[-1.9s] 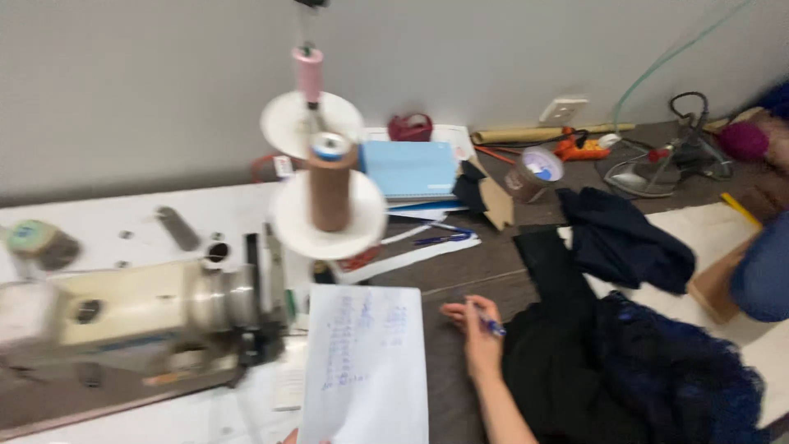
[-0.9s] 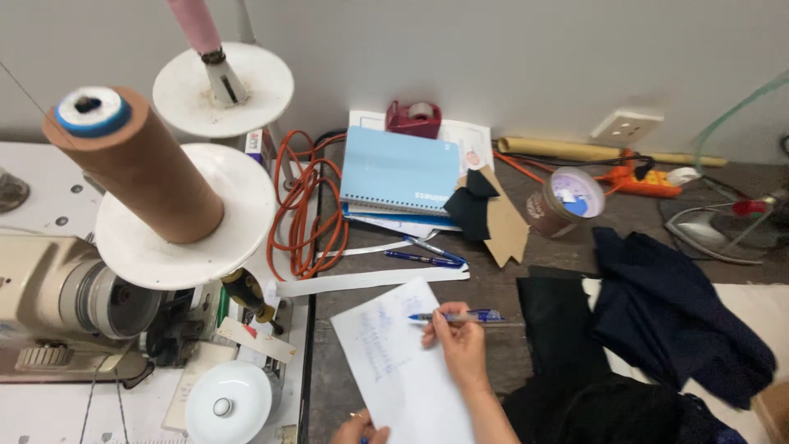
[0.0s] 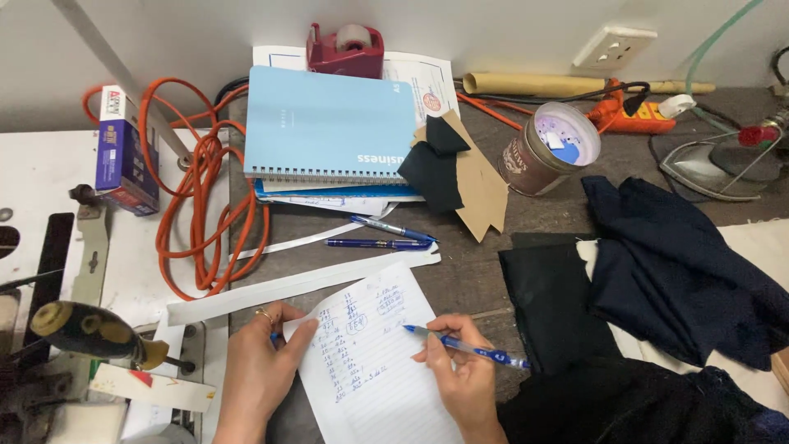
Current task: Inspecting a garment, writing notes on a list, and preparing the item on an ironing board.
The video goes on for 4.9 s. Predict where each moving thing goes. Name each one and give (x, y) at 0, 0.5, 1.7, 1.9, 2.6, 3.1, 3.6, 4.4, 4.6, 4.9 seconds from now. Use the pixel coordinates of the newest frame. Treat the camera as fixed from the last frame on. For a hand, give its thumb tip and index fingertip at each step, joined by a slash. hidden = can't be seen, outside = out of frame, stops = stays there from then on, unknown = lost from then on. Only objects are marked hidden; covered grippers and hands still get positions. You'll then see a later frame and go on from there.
blue pen with clear barrel: (466, 347) (420, 340) (413, 348) (418, 345) (419, 342) (424, 338) stops
right hand: (426, 337)/(427, 331) (384, 336)/(385, 332) (378, 346)/(377, 347) (381, 345)/(382, 345) (386, 342)/(384, 340) (390, 339)/(387, 339) (394, 338)/(392, 338) (388, 337)/(386, 340) stops

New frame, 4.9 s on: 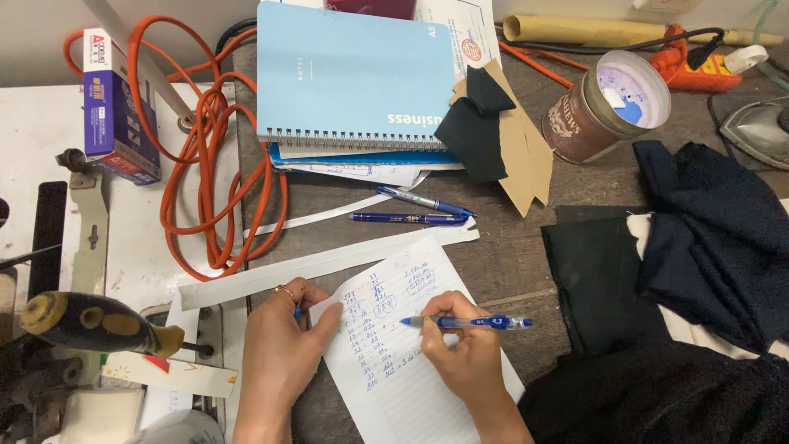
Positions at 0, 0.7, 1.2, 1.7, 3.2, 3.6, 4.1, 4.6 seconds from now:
lined paper sheet with handwritten notes: (417, 343) (418, 321) stops
blue pen with clear barrel: (466, 322) (488, 270) (467, 288) stops
left hand: (336, 308)/(327, 315) (335, 279)/(328, 292) (331, 269)/(322, 277) stops
right hand: (427, 324)/(426, 324) (445, 271)/(445, 261) (428, 285)/(429, 282) (428, 283)/(428, 281) (424, 292)/(424, 291) stops

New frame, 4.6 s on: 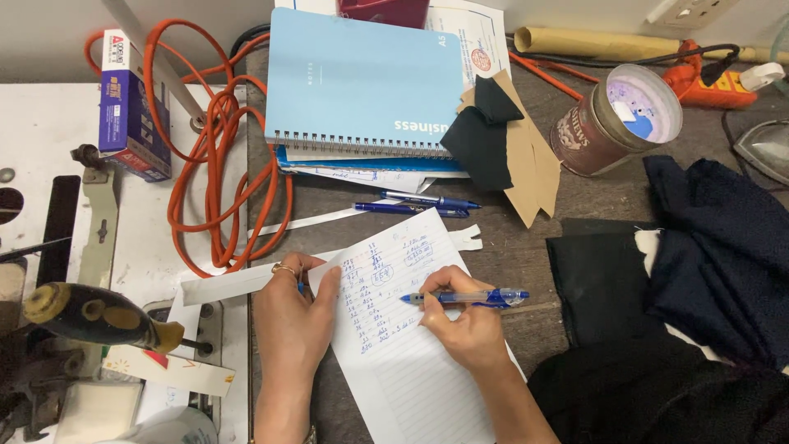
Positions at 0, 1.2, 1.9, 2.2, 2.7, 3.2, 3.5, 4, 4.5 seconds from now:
right hand: (425, 297)/(425, 297) (428, 293)/(429, 294) (428, 297)/(427, 300) (427, 297)/(426, 300) (427, 299)/(425, 302) (423, 287)/(420, 277) (426, 290)/(423, 291) (422, 302)/(419, 302) (423, 303)/(419, 303)

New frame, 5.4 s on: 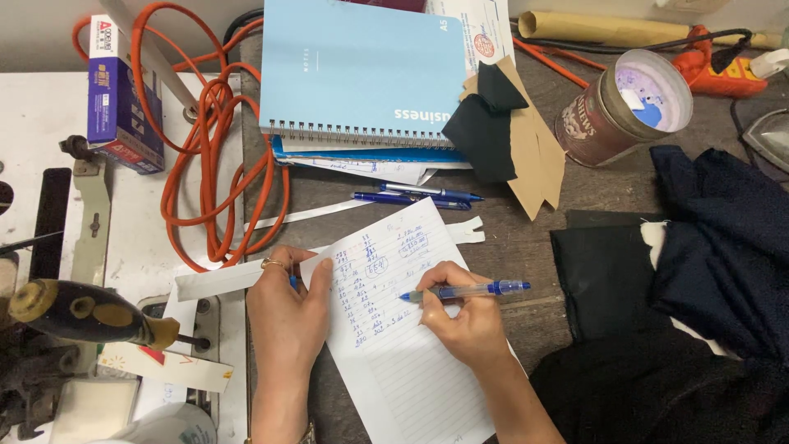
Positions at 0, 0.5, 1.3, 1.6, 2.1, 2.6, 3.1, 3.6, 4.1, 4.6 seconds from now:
right hand: (424, 294)/(421, 296) (423, 295)/(421, 297) (428, 284)/(424, 280) stops

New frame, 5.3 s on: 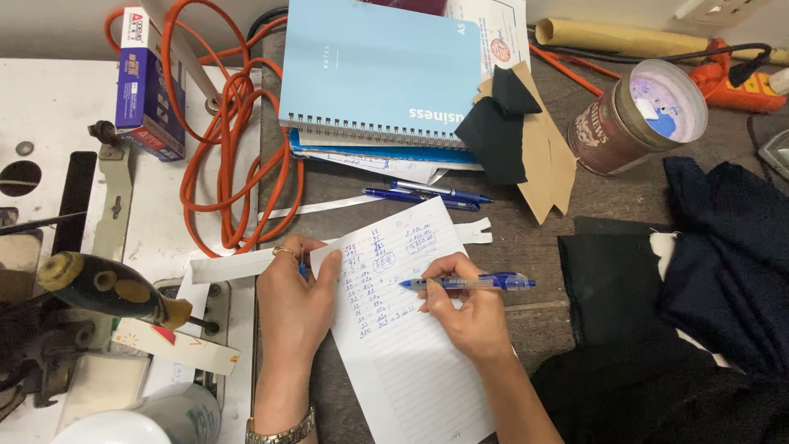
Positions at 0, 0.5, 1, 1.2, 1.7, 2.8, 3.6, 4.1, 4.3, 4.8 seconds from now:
blue pen with clear barrel: (467, 284) (466, 284) (466, 283) (464, 282) (470, 283) (522, 273) (478, 287) stops
right hand: (428, 284)/(426, 279) (424, 288)/(424, 283) (424, 280)/(423, 269) (423, 281)/(423, 272) (429, 283)/(430, 279) (489, 252)/(484, 250) (438, 274)/(436, 270) (431, 282)/(428, 277) stops

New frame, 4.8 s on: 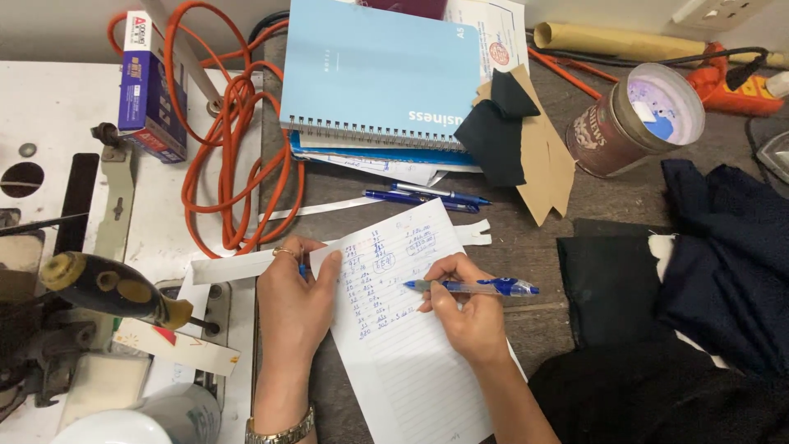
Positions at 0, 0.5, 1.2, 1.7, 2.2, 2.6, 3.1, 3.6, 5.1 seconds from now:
blue pen with clear barrel: (471, 287) (470, 287) (467, 286) (465, 289) (464, 289) (475, 285) (470, 286) (469, 289) (457, 295)
right hand: (432, 284)/(429, 283) (430, 284)/(427, 282) (426, 286)/(423, 284) (426, 290)/(423, 290) (425, 291)/(422, 291) (435, 284)/(431, 283) (431, 286)/(429, 286) (427, 290)/(423, 288) (419, 298)/(417, 300)

